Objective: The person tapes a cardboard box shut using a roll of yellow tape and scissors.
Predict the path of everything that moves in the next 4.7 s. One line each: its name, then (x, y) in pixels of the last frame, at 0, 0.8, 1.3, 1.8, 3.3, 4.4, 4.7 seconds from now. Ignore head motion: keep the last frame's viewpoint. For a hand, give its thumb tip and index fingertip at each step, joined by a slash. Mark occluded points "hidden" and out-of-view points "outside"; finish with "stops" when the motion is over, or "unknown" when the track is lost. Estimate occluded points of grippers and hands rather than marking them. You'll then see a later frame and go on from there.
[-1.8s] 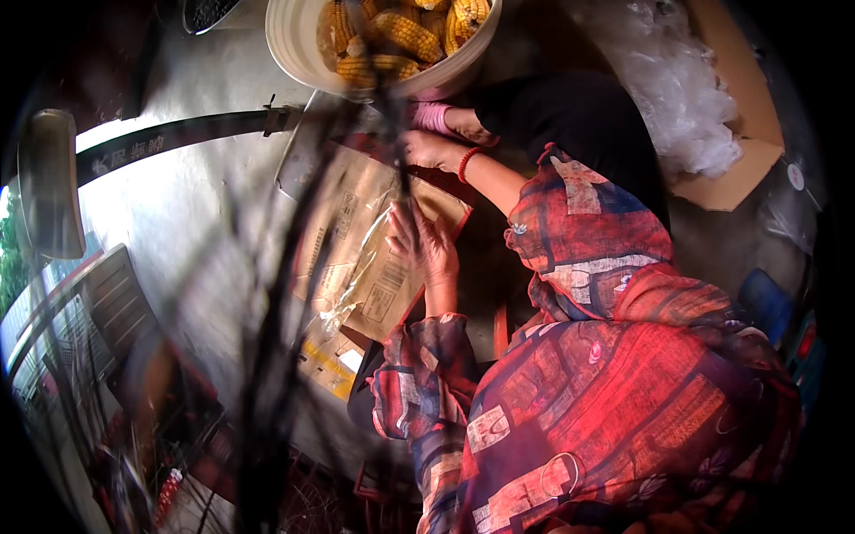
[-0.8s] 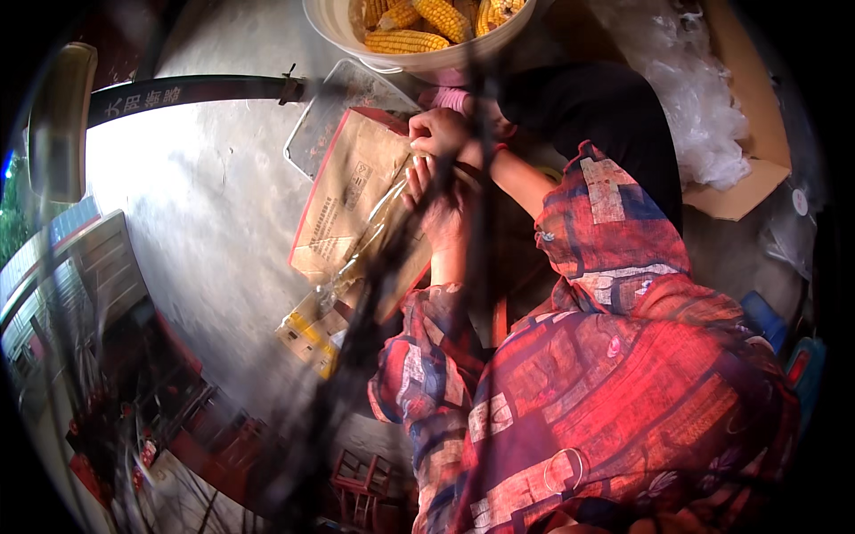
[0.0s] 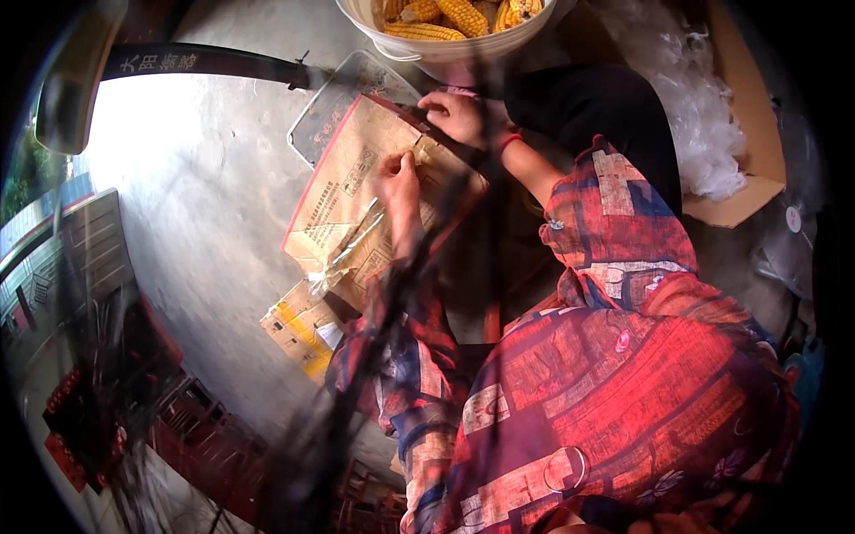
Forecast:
strip of clear tape: (374, 214) (376, 203) (365, 214) (350, 253) (315, 354) (332, 388) (319, 364)
left hand: (405, 154)/(404, 157) (387, 195)/(389, 201) (378, 208)/(381, 215) (331, 288)/(332, 292) (291, 413)/(293, 414) (389, 289)/(374, 283) (439, 285)/(434, 276)
right hand: (422, 120)/(415, 110) (420, 133)/(415, 113) (422, 131)/(418, 110) (431, 125)/(425, 105) (444, 105)/(439, 87) (421, 115)/(412, 93) (388, 220)/(381, 223)

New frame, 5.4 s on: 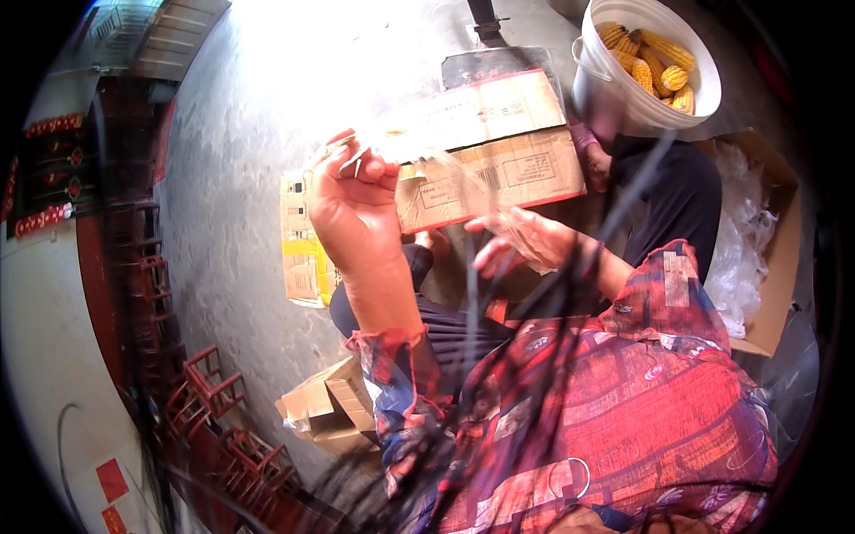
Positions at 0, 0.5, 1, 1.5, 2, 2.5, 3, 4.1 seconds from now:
strip of clear tape: (448, 163) (463, 207) (477, 196) (485, 171) (527, 161) (525, 176) (533, 184) (549, 169)
left hand: (346, 147)/(348, 129) (360, 182)/(362, 178) (365, 217)/(368, 214) (372, 204)/(373, 197) (517, 179)/(513, 176) (517, 186)/(505, 195) (505, 183)/(496, 193) (465, 205)/(466, 145)
right hand: (519, 215)/(475, 227) (562, 249)/(545, 237) (594, 175)/(594, 167) (590, 143)/(592, 142) (535, 168)/(538, 160) (521, 156)/(512, 160) (533, 162)/(528, 160) (566, 159)/(555, 161)

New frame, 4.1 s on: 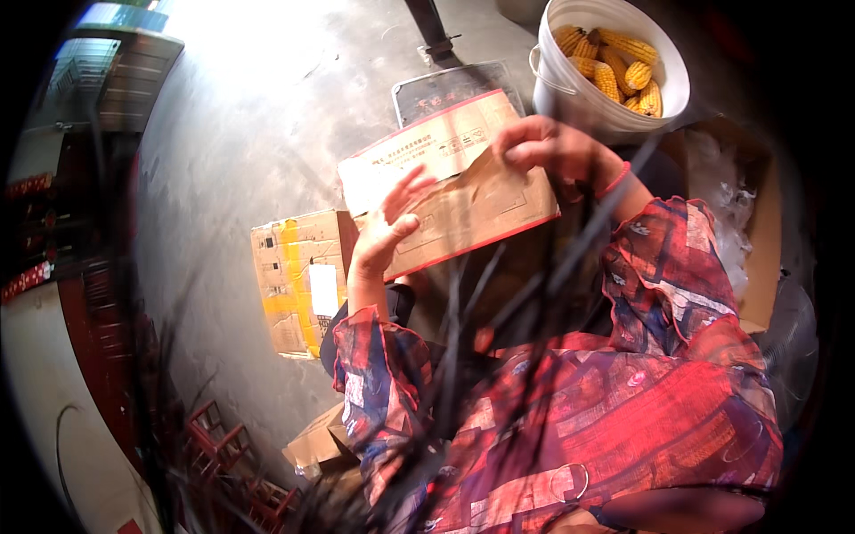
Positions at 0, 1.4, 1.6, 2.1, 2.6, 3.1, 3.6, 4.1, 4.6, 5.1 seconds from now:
strip of clear tape: (481, 167) (467, 201) (465, 211) (532, 156) (547, 105) (562, 77) (542, 95) stops
left hand: (412, 221)/(414, 169) (421, 202)/(429, 208) (411, 198)/(419, 204) (375, 191)/(383, 188) (402, 217)/(401, 210) (363, 232)/(357, 221) (375, 227)/(365, 229) (378, 220)/(376, 219) (359, 224)/(348, 216) (446, 205)/(447, 187)
right hand: (507, 160)/(496, 164) (488, 217)/(485, 220) (487, 211)/(483, 210) (534, 147)/(527, 139) (552, 117)/(550, 114) (573, 86)/(570, 80) (469, 190)/(454, 183) (447, 204)/(435, 199) (560, 147)/(552, 130) (557, 155)/(554, 148)

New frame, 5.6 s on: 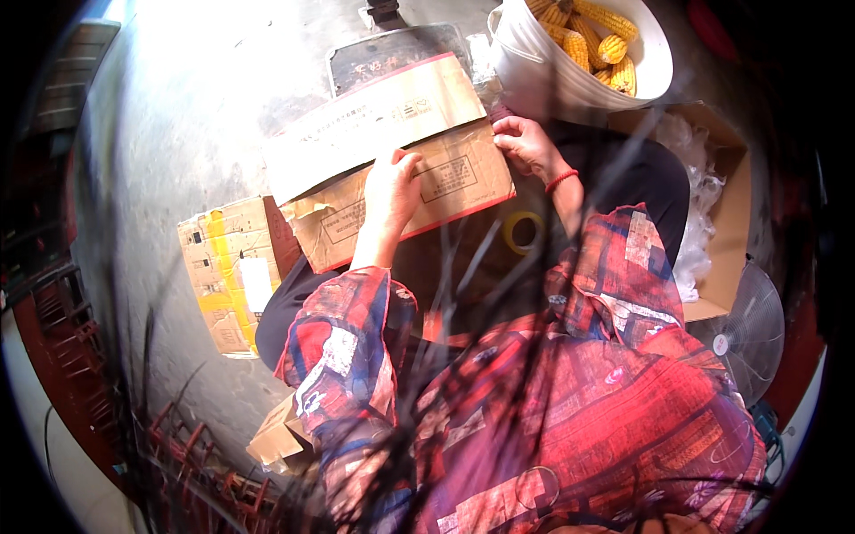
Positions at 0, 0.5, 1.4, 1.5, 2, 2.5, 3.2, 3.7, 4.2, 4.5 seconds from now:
scrap of yellowish-brown tape: (311, 208) (311, 208) (311, 208) (311, 208) (311, 208) (316, 203) (309, 209) (318, 210) (340, 200) (336, 205)
left hand: (417, 180)/(419, 158) (402, 177)/(408, 164) (475, 143)/(471, 136) (472, 144)/(467, 136) (470, 143)/(466, 126) (317, 196)/(293, 196) (298, 215)/(288, 215) (323, 206)/(307, 202) (354, 190)/(330, 180) (335, 193)/(324, 187)
right hand: (496, 141)/(492, 134) (494, 137)/(490, 133) (489, 134)/(484, 133) (486, 134)/(482, 133) (485, 132)/(484, 127) (496, 127)/(498, 114) (385, 192)/(380, 189) (325, 198)/(327, 189) (334, 184)/(342, 173) (330, 192)/(338, 185)

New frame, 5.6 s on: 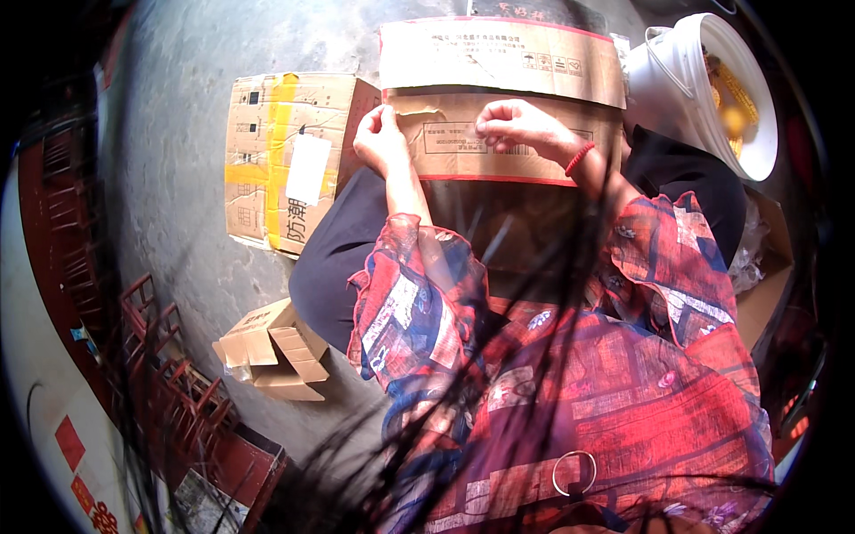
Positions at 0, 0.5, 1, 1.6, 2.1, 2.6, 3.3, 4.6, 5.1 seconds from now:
blue-handled scissors: hidden hidden hidden (689, 295) (689, 295) (597, 253) (628, 232) (377, 136) (387, 121)
scrap of yellowish-brown tape: (417, 109) (407, 105) (395, 101) stops
left hand: (388, 105)/(384, 105) (375, 104)/(371, 100) (498, 190)/(502, 181) (462, 207)/(464, 200) (459, 225)/(457, 222) (466, 231)/(461, 229) (464, 214)/(475, 208) (378, 95)/(377, 99) (378, 104)/(376, 103)
right hand: (478, 126)/(480, 132) (484, 218)/(480, 217) (501, 193)/(506, 191) (644, 186)/(646, 190) (632, 250)/(633, 252) (566, 263)/(572, 254) (587, 254)/(596, 241) (425, 155)/(416, 167) (428, 150)/(406, 160)

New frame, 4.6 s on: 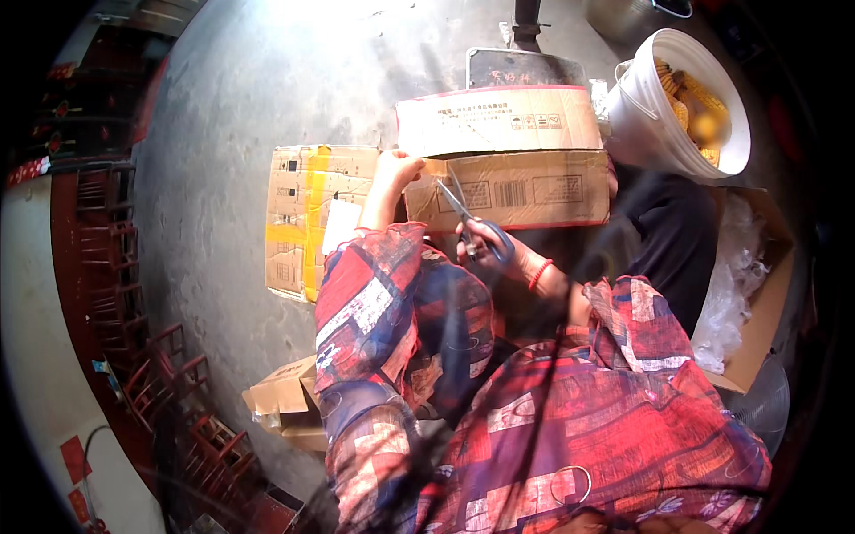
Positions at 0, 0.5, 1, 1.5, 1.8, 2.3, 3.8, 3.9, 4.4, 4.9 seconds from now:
blue-handled scissors: (470, 222) (474, 207) (486, 191) (490, 188) (490, 187) (487, 188) (631, 284) (617, 297) hidden hidden
scrap of yellowish-brown tape: (434, 168) (435, 171) (433, 174) (432, 173) (429, 173) (426, 175) (524, 250) (520, 251) (520, 238) (525, 232)
left hand: (419, 162)/(417, 165) (420, 170)/(417, 169) (419, 175)/(415, 175) (416, 175)/(413, 176) (413, 177)/(411, 179) (410, 179)/(408, 178) (507, 234)/(509, 231) (506, 238)/(505, 234) (506, 225)/(510, 222) (512, 218)/(513, 213)
right hand: (472, 222)/(463, 233) (474, 218)/(453, 227) (480, 223)/(455, 228) (475, 222)/(455, 225) (473, 225)/(455, 227) (469, 220)/(450, 224) (581, 291)/(574, 283) (577, 305)/(571, 299) (545, 296)/(546, 292) (552, 301)/(552, 299)

